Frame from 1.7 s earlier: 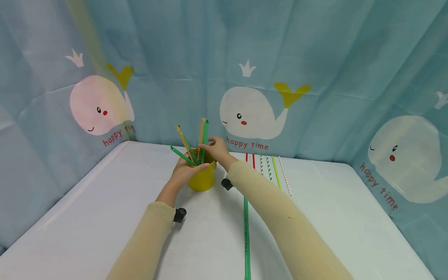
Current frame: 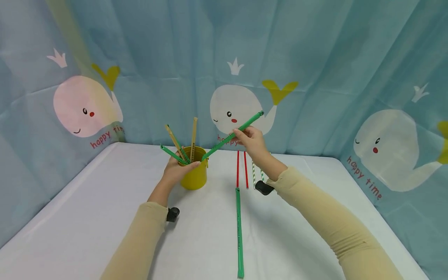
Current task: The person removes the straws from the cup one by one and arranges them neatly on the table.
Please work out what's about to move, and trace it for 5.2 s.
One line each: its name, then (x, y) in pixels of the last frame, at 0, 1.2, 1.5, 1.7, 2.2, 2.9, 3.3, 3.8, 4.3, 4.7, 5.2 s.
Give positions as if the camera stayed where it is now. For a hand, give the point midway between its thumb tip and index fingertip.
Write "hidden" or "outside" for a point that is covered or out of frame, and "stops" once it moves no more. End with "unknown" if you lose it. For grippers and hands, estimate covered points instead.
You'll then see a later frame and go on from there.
green wrapped straw: (233, 135) (254, 184) (255, 201) (256, 211) (254, 225) (256, 233) (252, 232) stops
right hand: (229, 131) (249, 164) (248, 180) (248, 188) (243, 203) (246, 216) (245, 218) (244, 215) (242, 204) (230, 171) (206, 149)

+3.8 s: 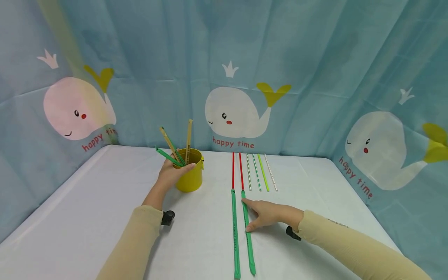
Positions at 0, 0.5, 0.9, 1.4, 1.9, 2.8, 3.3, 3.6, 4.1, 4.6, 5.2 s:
brown paper-wrapped straw: (188, 147) (188, 147) (188, 147) (188, 147) (188, 147) (191, 147) (204, 144) (209, 140) (225, 136) (238, 153) (245, 172)
right hand: (239, 216) (238, 206) (226, 172) (202, 151) (186, 145) (187, 135) (199, 131) (205, 127) (226, 122) (241, 132) (244, 149)

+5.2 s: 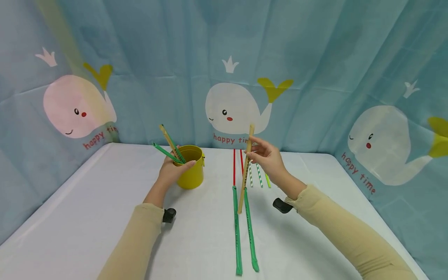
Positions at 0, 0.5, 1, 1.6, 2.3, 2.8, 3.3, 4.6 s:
brown paper-wrapped straw: (246, 169) (249, 190) (256, 208) (262, 231) (263, 232) (259, 230) stops
right hand: (244, 146) (245, 163) (248, 181) (249, 203) (251, 209) (249, 208) (249, 207) (247, 202)

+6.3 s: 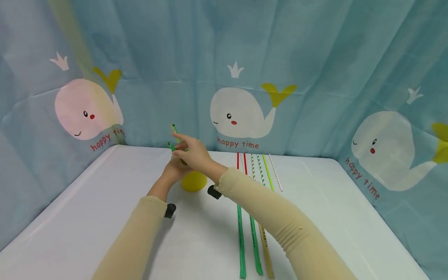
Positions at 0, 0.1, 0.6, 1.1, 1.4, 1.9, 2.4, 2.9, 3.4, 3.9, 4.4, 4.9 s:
green wrapped straw: (180, 156) (185, 158) (202, 152) (216, 147) (224, 145) (244, 144) (260, 168) (266, 180) (268, 189) (271, 204) (275, 224) (274, 232)
right hand: (167, 142) (172, 140) (193, 145) (213, 140) (225, 136) (249, 134) (262, 144) (262, 155) (263, 164) (262, 178) (262, 198) (261, 207)

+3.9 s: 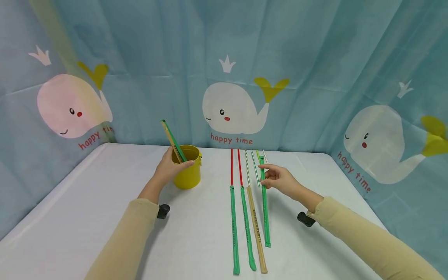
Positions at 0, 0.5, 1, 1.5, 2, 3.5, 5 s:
green wrapped straw: (265, 201) (268, 220) (268, 228) stops
green wrapped straw: (177, 146) (177, 146) (177, 146) (177, 146) (177, 146) (177, 146) (191, 145)
brown paper-wrapped straw: (174, 145) (174, 145) (174, 145) (174, 145) (174, 145) (174, 145) (188, 145)
right hand: (256, 175) (256, 194) (255, 203) (255, 204) (255, 203) (190, 140) (179, 134)

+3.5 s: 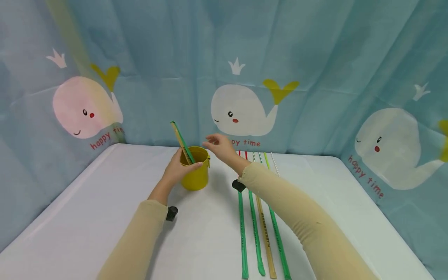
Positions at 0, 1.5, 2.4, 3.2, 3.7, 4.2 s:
green wrapped straw: (186, 147) (200, 147) (212, 149) (223, 142) (246, 132) (263, 155)
brown paper-wrapped straw: (183, 147) (197, 147) (204, 148) (208, 150) stops
right hand: (199, 141) (188, 136) (203, 142) (223, 132) (251, 121) (264, 133)

